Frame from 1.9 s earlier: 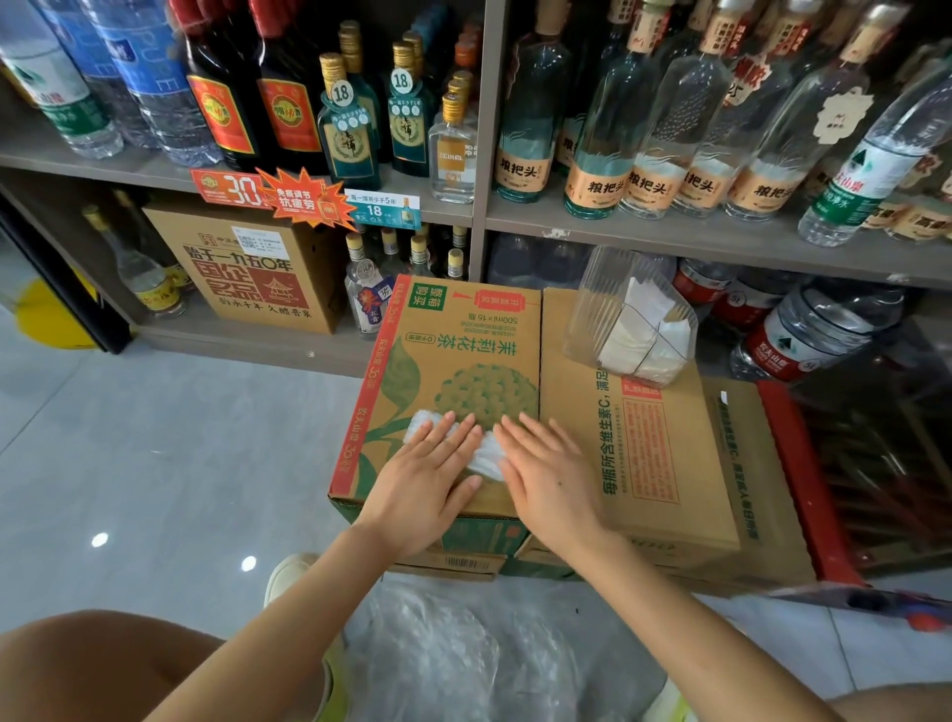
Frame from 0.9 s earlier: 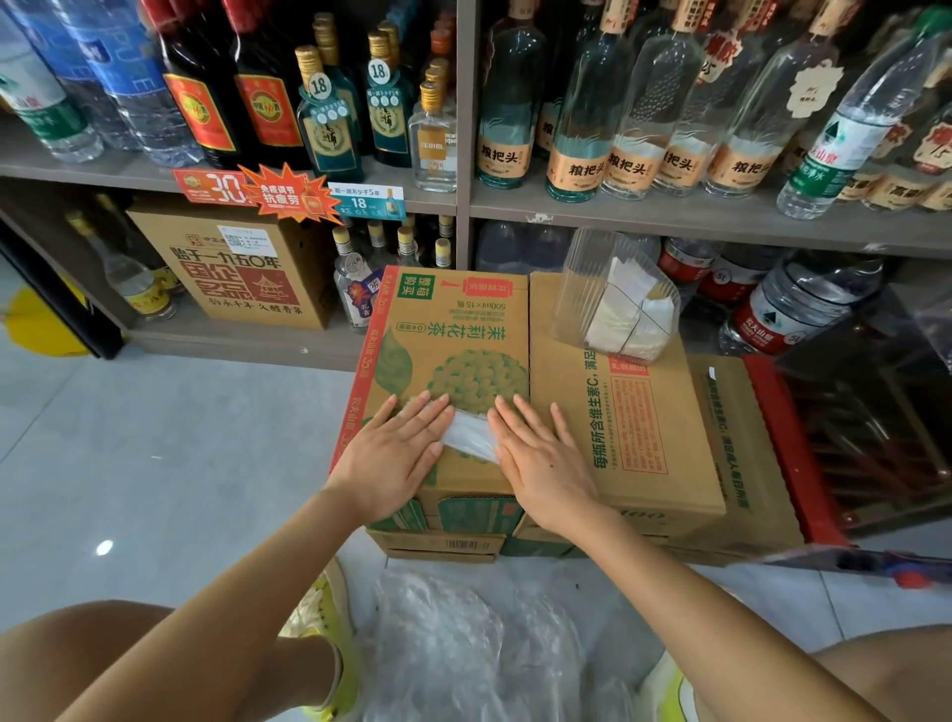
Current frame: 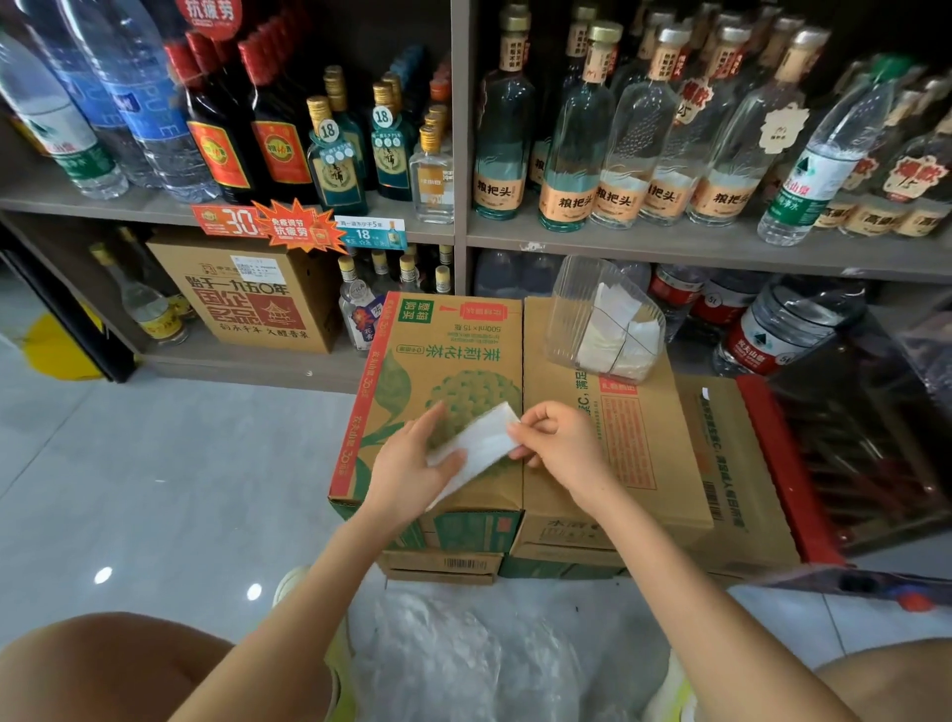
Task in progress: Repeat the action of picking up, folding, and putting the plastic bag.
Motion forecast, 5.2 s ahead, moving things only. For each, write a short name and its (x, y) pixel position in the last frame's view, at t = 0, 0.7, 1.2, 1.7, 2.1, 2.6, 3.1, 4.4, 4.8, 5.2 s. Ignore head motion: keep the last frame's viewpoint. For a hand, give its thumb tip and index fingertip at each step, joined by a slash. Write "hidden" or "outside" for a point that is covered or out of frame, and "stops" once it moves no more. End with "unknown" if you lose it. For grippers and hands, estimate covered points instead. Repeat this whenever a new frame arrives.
folded translucent plastic bag: (474, 450) (484, 438) (492, 434) (507, 455) (512, 440) (604, 374) (641, 335) (629, 354) (638, 350) (640, 350)
clear plastic organizer bin: (605, 320) (605, 320) (605, 320) (605, 320) (605, 320) (605, 320) (596, 319) (586, 332) (591, 329) (599, 324)
left hand: (460, 445)/(443, 398) (474, 438)/(472, 418) (449, 395)/(478, 427) (501, 431)/(491, 407) (519, 444)/(507, 381) (588, 388)/(570, 335) (594, 302)/(569, 267) (589, 331)/(569, 286) (585, 327)/(574, 280) (588, 306)/(553, 274)
right hand: (512, 428)/(517, 431) (491, 438)/(494, 433) (501, 427)/(503, 416) (523, 429)/(509, 425) (525, 421)/(520, 413) (618, 365)/(616, 360) (655, 320)/(659, 315) (616, 360)/(626, 336) (639, 348)/(650, 323) (673, 393)/(687, 377)

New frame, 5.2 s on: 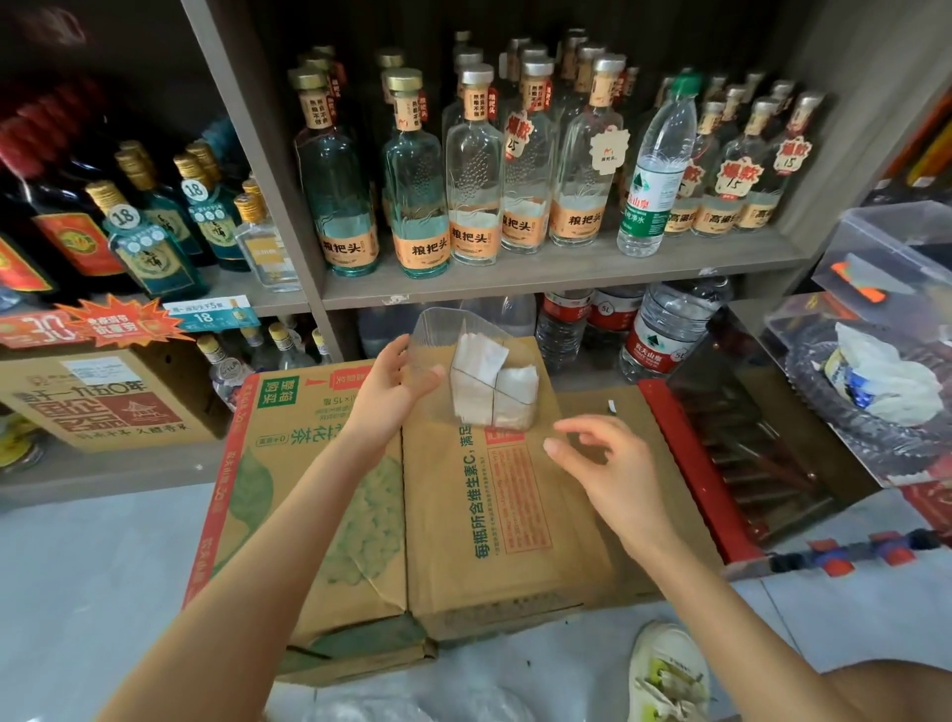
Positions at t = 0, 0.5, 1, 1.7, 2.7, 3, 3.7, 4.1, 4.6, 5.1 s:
translucent plastic bag with handles: hidden outside outside outside (335, 698) (369, 649) (344, 543) (328, 508) (325, 532) (341, 540)
left hand: (443, 363)/(408, 331) (288, 555)/(277, 512) (290, 548)/(275, 513) (274, 548)/(276, 518) (358, 573)/(340, 573) (357, 619)/(349, 563) (248, 514)/(272, 525) (239, 535)/(241, 558) (237, 573)/(249, 566) (256, 570)/(234, 592)
right hand: (542, 444)/(550, 426) (440, 661)/(449, 661) outside/(452, 702) (418, 682)/(413, 698) (340, 604)/(346, 564) (418, 518)/(400, 551) (431, 501)/(434, 503) (408, 542)/(424, 490) (356, 594)/(373, 587) (482, 586)/(488, 591)

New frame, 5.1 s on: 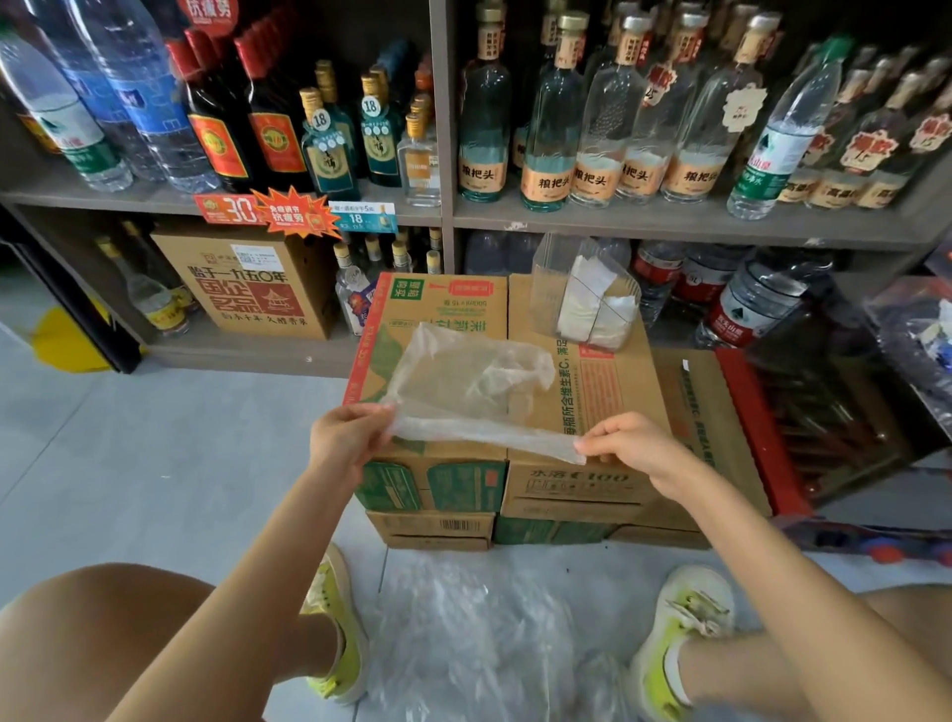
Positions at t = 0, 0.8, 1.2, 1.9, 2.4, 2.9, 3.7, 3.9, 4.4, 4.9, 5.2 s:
translucent plastic bag with handles: (469, 390) (481, 412) (485, 408) (481, 409) (481, 418) (485, 420) (489, 395) (490, 390) (480, 401) (495, 408) (498, 411)
left hand: (397, 405)/(382, 415) (427, 344)/(431, 333) (405, 334)/(412, 325) (389, 380)/(377, 392) (401, 440)/(402, 441) (398, 445)/(404, 434) (393, 416)/(390, 422) (400, 399)/(399, 403) (397, 404)/(368, 384) (421, 374)/(425, 364) (436, 367)/(432, 361)
right hand: (572, 449)/(576, 454) (542, 373)/(558, 391) (579, 365)/(576, 370) (533, 409)/(542, 409) (553, 468)/(577, 450) (567, 473)/(564, 448) (597, 405)/(604, 404) (596, 398)/(598, 401) (575, 393)/(585, 382) (561, 364)/(567, 362) (579, 356)/(575, 367)

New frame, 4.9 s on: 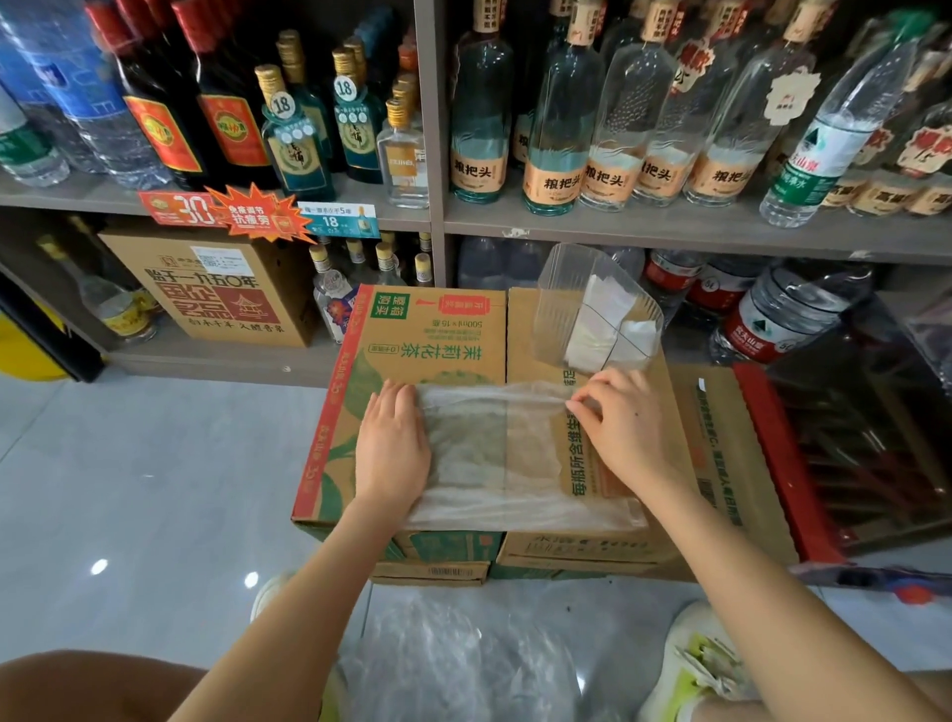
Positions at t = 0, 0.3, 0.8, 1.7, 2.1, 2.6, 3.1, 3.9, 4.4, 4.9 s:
translucent plastic bag with handles: (491, 454) (495, 462) (483, 462) (497, 466) (495, 465) (465, 454) (449, 462) (452, 465) (456, 454) (471, 452)
left hand: (404, 414)/(408, 400) (421, 407)/(417, 394) (431, 409)/(423, 392) (435, 411)/(422, 389) (434, 411)/(424, 386) (419, 403)/(403, 370) (403, 411)/(405, 384) (369, 455)/(393, 445) (387, 434)/(379, 414) (438, 445)/(428, 405)
right hand: (569, 403)/(576, 399) (593, 398)/(587, 412) (492, 427)/(488, 391) (612, 416)/(614, 424) (624, 412)/(599, 379) (489, 430)/(499, 382) (497, 539)/(492, 477) (517, 433)/(515, 448) (511, 415)/(510, 428) (512, 412)/(517, 429)

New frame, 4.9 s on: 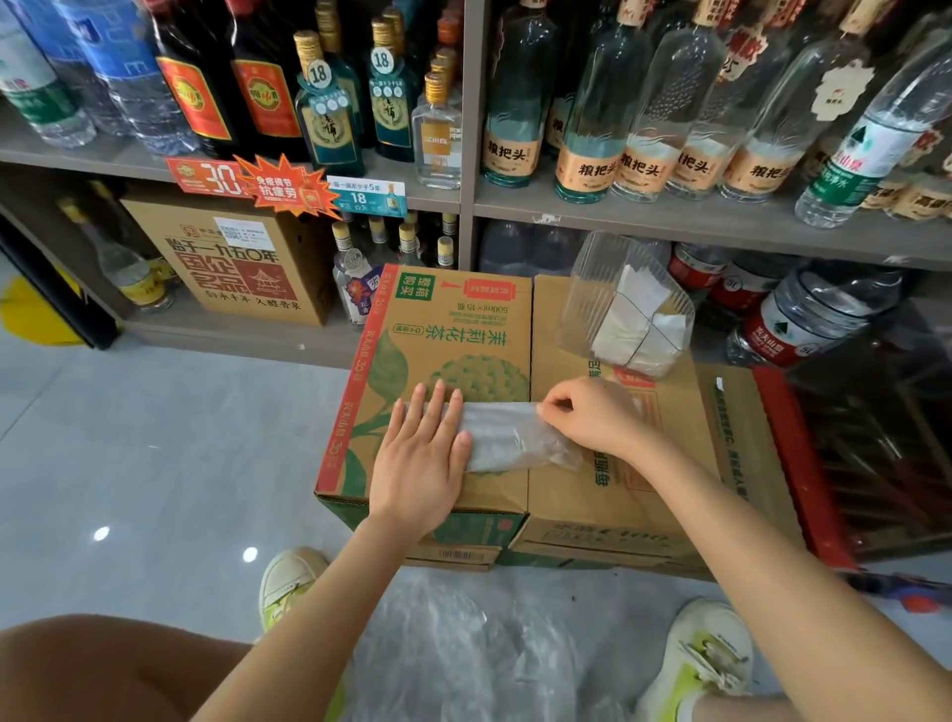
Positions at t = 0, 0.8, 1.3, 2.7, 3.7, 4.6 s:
translucent plastic bag with handles: (495, 436) (510, 438) (506, 441) (505, 441) (513, 457) (495, 417)
left hand: (465, 427)/(453, 387) (483, 443)/(461, 385) (471, 448)/(468, 418) (483, 434)/(452, 384) (481, 437)/(449, 381) (509, 425)/(515, 429)
right hand: (538, 399)/(541, 416) (662, 437)/(662, 393) (543, 466)/(541, 472) (536, 442)/(522, 401) (569, 463)/(575, 447) (608, 395)/(585, 390)

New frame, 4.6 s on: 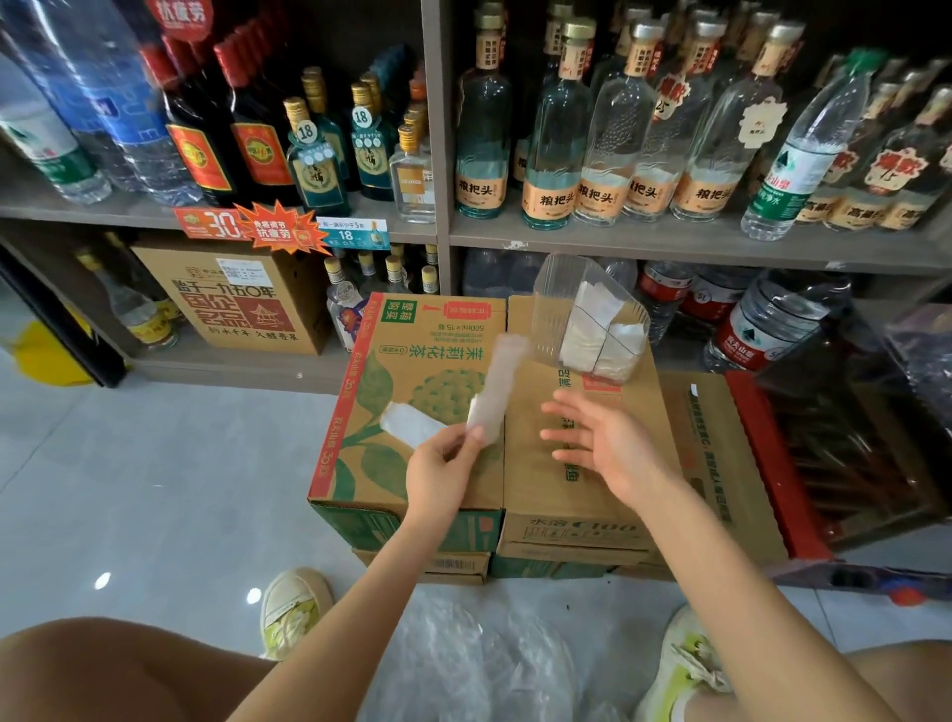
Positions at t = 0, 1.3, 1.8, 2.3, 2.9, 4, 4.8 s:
translucent plastic bag with handles: (469, 421) (451, 449) (455, 448) (455, 447) (447, 443) (479, 446) (478, 437)
left hand: (481, 428)/(488, 431) (429, 404)/(425, 392) (455, 462)/(463, 441) (457, 460)/(454, 429) (420, 451)/(430, 422) (481, 441)/(472, 419) (448, 403)/(475, 432)
right hand: (568, 396)/(549, 394) (485, 448)/(478, 449) (486, 443)/(477, 448) (475, 460)/(473, 435) (474, 464)/(469, 423) (514, 417)/(529, 416) (493, 426)/(488, 411)

